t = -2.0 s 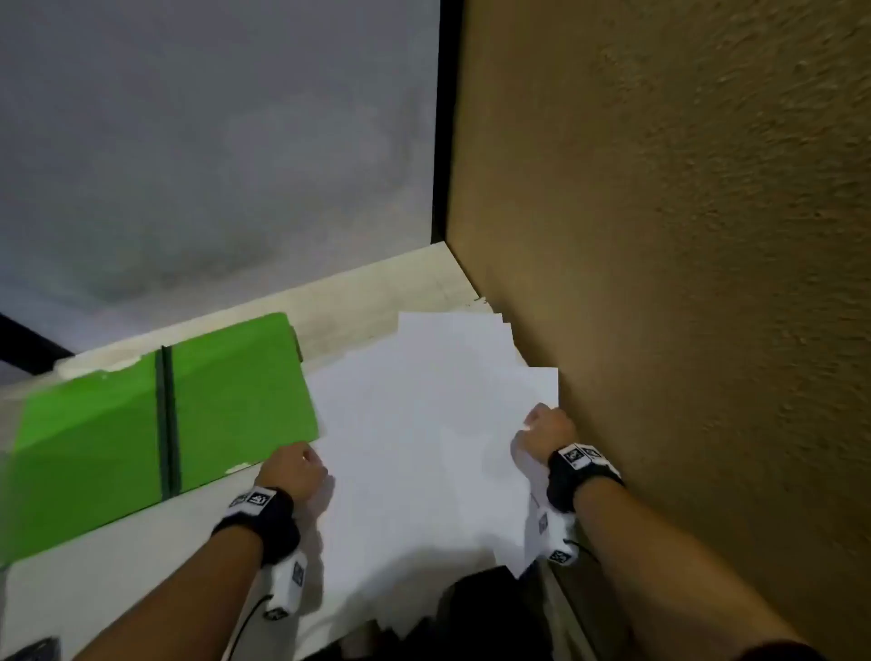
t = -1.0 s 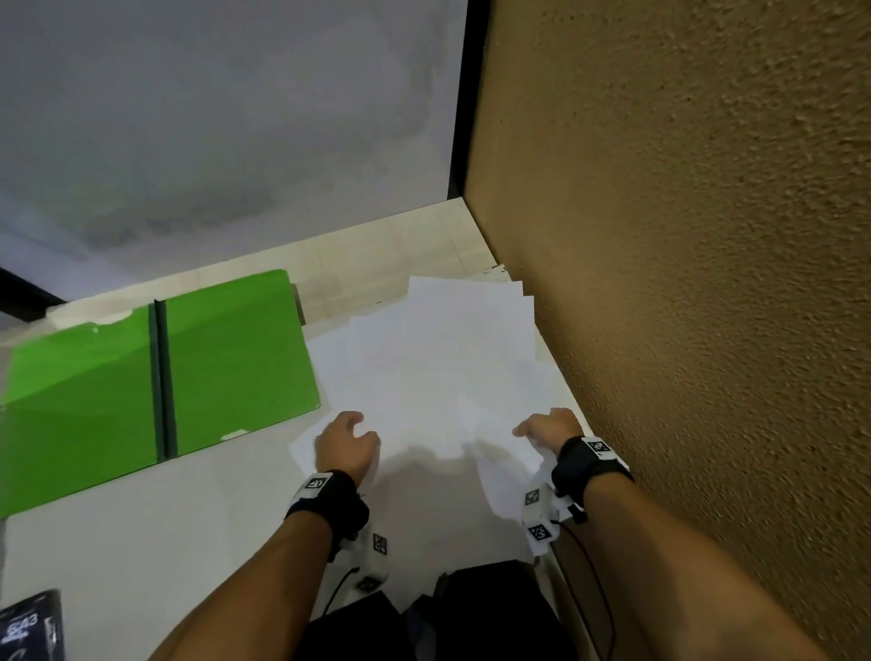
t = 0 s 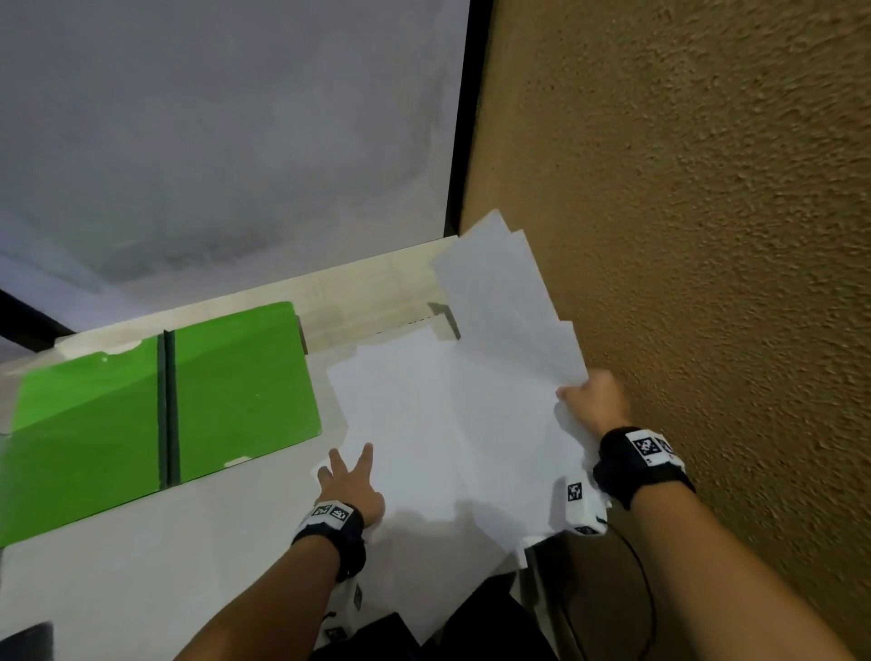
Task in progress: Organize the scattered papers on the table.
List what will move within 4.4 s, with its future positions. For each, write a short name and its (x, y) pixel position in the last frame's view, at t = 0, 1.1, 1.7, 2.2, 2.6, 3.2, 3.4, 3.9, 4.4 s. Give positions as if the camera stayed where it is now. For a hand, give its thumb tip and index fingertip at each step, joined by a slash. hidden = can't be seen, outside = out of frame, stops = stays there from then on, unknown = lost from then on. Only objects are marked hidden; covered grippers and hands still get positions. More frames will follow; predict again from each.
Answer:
stack of white paper sheets: (501, 382) (439, 436) (442, 437) (444, 431) (464, 342) (471, 337) (464, 357) (436, 422) (436, 279)
left hand: (365, 497)/(368, 443) (389, 479)/(357, 463) (392, 478)/(372, 454) (395, 476)/(368, 447) (393, 414)/(380, 387) (383, 380)/(371, 396) (389, 407)/(380, 419) (383, 429)/(371, 383) (383, 340)/(380, 327)
right hand: (567, 393)/(566, 389) (488, 451)/(510, 434) (488, 468)/(499, 459) (490, 458)/(494, 441) (505, 394)/(503, 368) (530, 363)/(527, 344) (528, 379)/(525, 360) (484, 412)/(508, 388) (498, 335)/(502, 320)

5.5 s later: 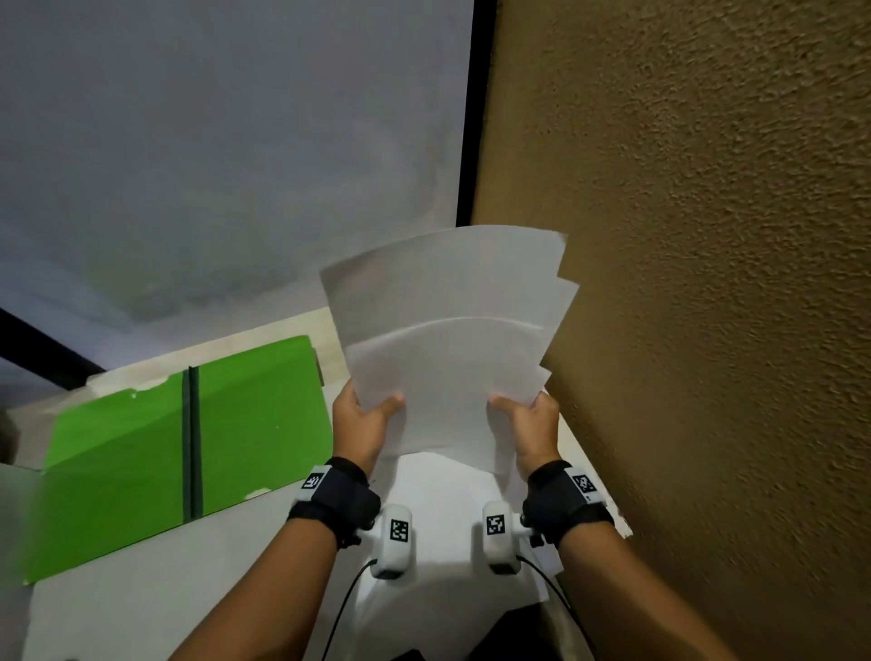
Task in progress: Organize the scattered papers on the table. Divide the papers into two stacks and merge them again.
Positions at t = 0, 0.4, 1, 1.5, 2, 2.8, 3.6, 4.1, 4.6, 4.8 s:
stack of white paper sheets: (446, 348) (443, 389) (446, 420) (456, 404) (449, 380) (440, 420) (311, 397) (272, 400) (253, 388) (255, 385)
second stack of white paper sheets: (442, 532) (442, 532) (442, 532) (442, 532) (442, 532) (442, 532) (449, 503) (437, 488) (438, 502) (439, 508)
left hand: (400, 398)/(387, 373) (408, 423)/(388, 389) (398, 423)/(388, 386) (397, 406)/(396, 391) (401, 395)/(397, 379) (392, 437)/(388, 414) (284, 431)/(277, 408) (247, 438)/(235, 414) (235, 430)/(219, 405) (236, 425)/(222, 400)
right hand: (491, 398)/(497, 385) (487, 417)/(495, 395) (500, 426)/(500, 401) (507, 386)/(507, 363) (498, 400)/(500, 394) (495, 439)/(495, 411) (505, 506)/(523, 478) (492, 480)/(510, 448) (494, 518)/(511, 485) (497, 545)/(511, 495)

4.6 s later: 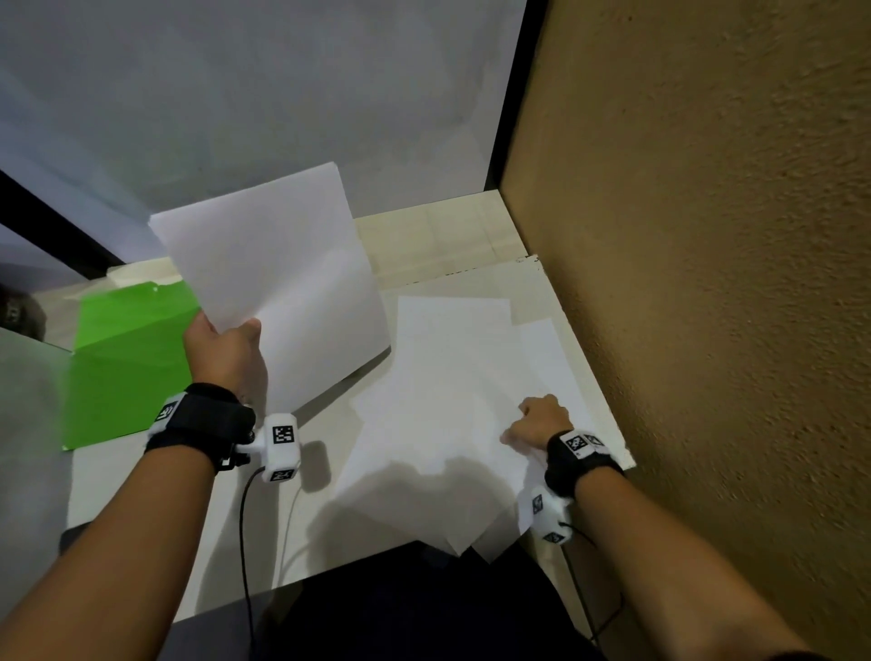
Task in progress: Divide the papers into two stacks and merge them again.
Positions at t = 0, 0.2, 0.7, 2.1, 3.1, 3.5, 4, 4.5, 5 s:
stack of white paper sheets: (282, 284) (284, 281) (283, 284) (347, 358) (298, 348) (309, 347) (310, 348) (315, 352) (335, 359)
second stack of white paper sheets: (456, 416) (456, 421) (473, 412) (515, 374) (450, 406) (458, 393) (459, 412) (501, 372) (467, 352)
left hand: (263, 323)/(248, 296) (265, 319)/(251, 292) (264, 317)/(246, 290) (300, 361)/(306, 339) (243, 361)/(246, 339) (254, 360)/(257, 342) (256, 359)/(259, 340) (261, 360)/(260, 341) (319, 374)/(317, 343)
right hand: (506, 437)/(524, 410) (506, 462)/(523, 419) (546, 412)/(557, 406) (588, 342)/(585, 326) (504, 421)/(522, 400) (516, 402)/(518, 395) (519, 430)/(538, 415) (561, 374)/(554, 362) (555, 352)/(544, 313)

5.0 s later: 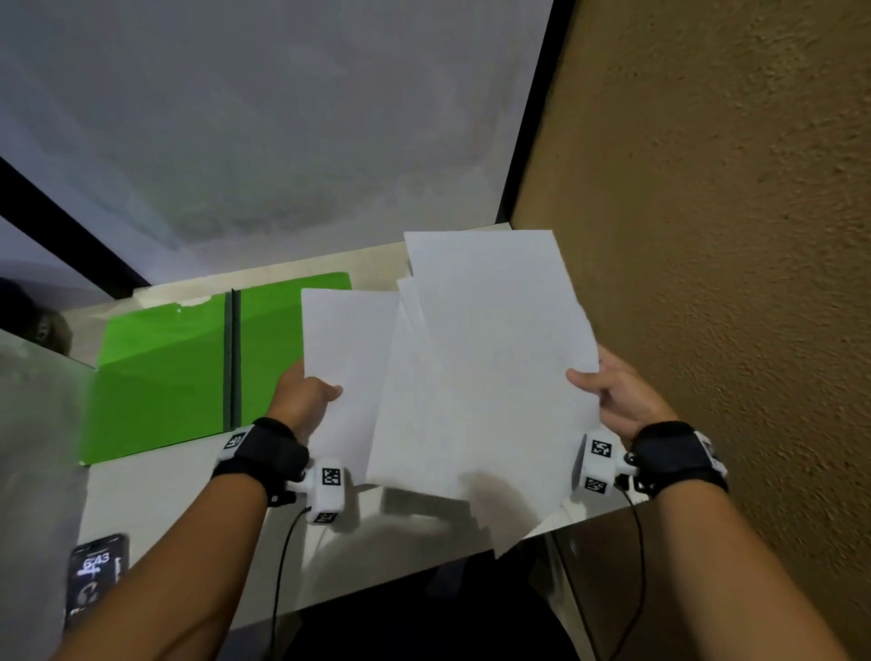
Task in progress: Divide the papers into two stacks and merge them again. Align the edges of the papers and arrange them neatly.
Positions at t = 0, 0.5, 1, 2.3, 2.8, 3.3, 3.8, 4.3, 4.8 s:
stack of white paper sheets: (351, 382) (405, 461) (418, 457) (442, 448) (466, 361) (476, 325) (478, 304) (469, 341) (476, 334)
second stack of white paper sheets: (483, 379) (481, 448) (480, 444) (453, 428) hidden hidden hidden hidden hidden
left hand: (335, 396)/(334, 366) (383, 441)/(376, 437) (391, 467)/(384, 444) (396, 471)/(393, 445) (405, 404)/(415, 377) (403, 367)/(407, 327) (414, 346)/(407, 328) (415, 350)/(408, 326) (418, 348)/(417, 328)
right hand: (567, 380)/(557, 342) (535, 454)/(541, 431) (523, 458)/(531, 445) (499, 466)/(511, 443) (501, 393)/(509, 399) (523, 339)/(527, 320) (531, 346)/(545, 328) (524, 355)/(534, 341) (522, 364)/(520, 343)

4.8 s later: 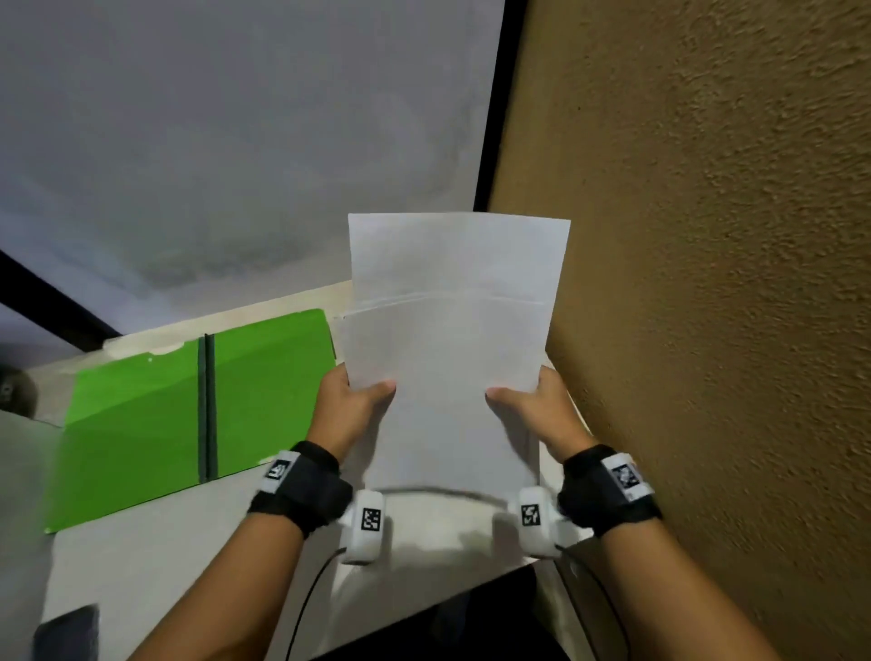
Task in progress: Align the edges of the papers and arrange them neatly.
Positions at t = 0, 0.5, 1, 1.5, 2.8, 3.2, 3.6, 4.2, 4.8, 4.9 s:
stack of white paper sheets: (446, 365) (444, 403) (442, 406) (446, 407) (437, 425) (436, 459) (432, 472) (428, 494) (405, 496) (411, 498)
left hand: (390, 384)/(388, 364) (395, 413)/(386, 397) (393, 426)/(374, 405) (396, 426)/(390, 427) (382, 452)/(381, 419) (385, 474)/(387, 443) (383, 477)/(383, 448) (379, 479)/(380, 452) (362, 486)/(358, 464) (365, 487)/(360, 465)
right hand: (494, 392)/(490, 371) (496, 418)/(496, 388) (494, 426)/(501, 396) (493, 417)/(496, 402) (522, 345)/(508, 338) (518, 382)/(518, 376) (512, 402)/(512, 383) (499, 474)/(491, 466) (546, 383)/(546, 360) (536, 375)/(537, 349)

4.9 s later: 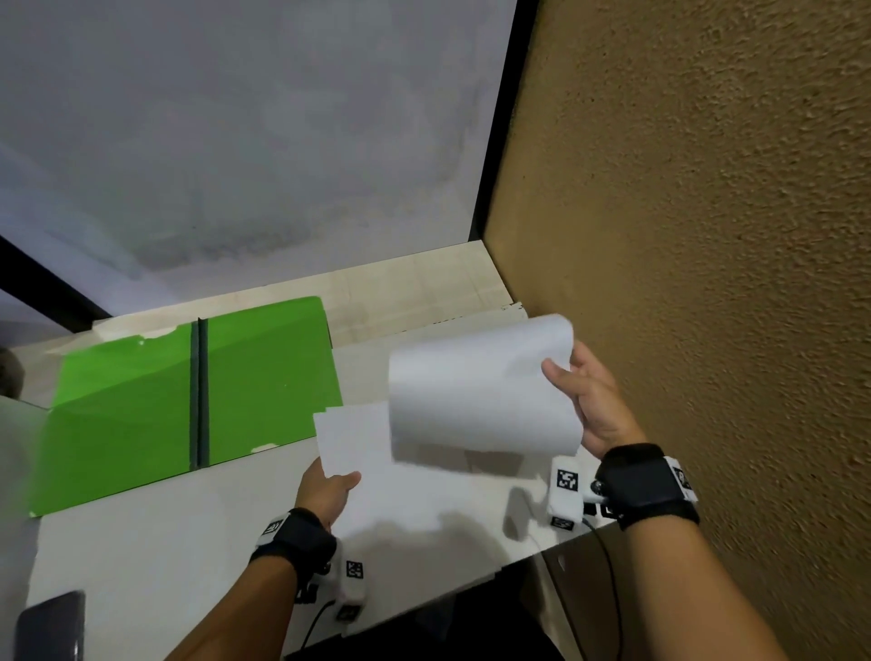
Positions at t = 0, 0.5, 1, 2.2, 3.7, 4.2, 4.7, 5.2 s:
stack of white paper sheets: (406, 491) (415, 493) (441, 383) (445, 370) (463, 333) (451, 403) (448, 397) (448, 355)
left hand: (359, 479)/(355, 457) (379, 482)/(376, 453) (391, 402)/(392, 376) (393, 393)/(386, 376) (398, 378)/(387, 355) (407, 401)/(394, 373) (403, 405)/(391, 388) (414, 344)/(421, 330)
right hand: (539, 372)/(539, 346) (463, 484)/(483, 467) (496, 405)/(499, 388) (489, 394)/(496, 380) (517, 377)/(520, 361) (502, 408)/(510, 390) (495, 407)/(503, 383) (489, 345)/(478, 344)

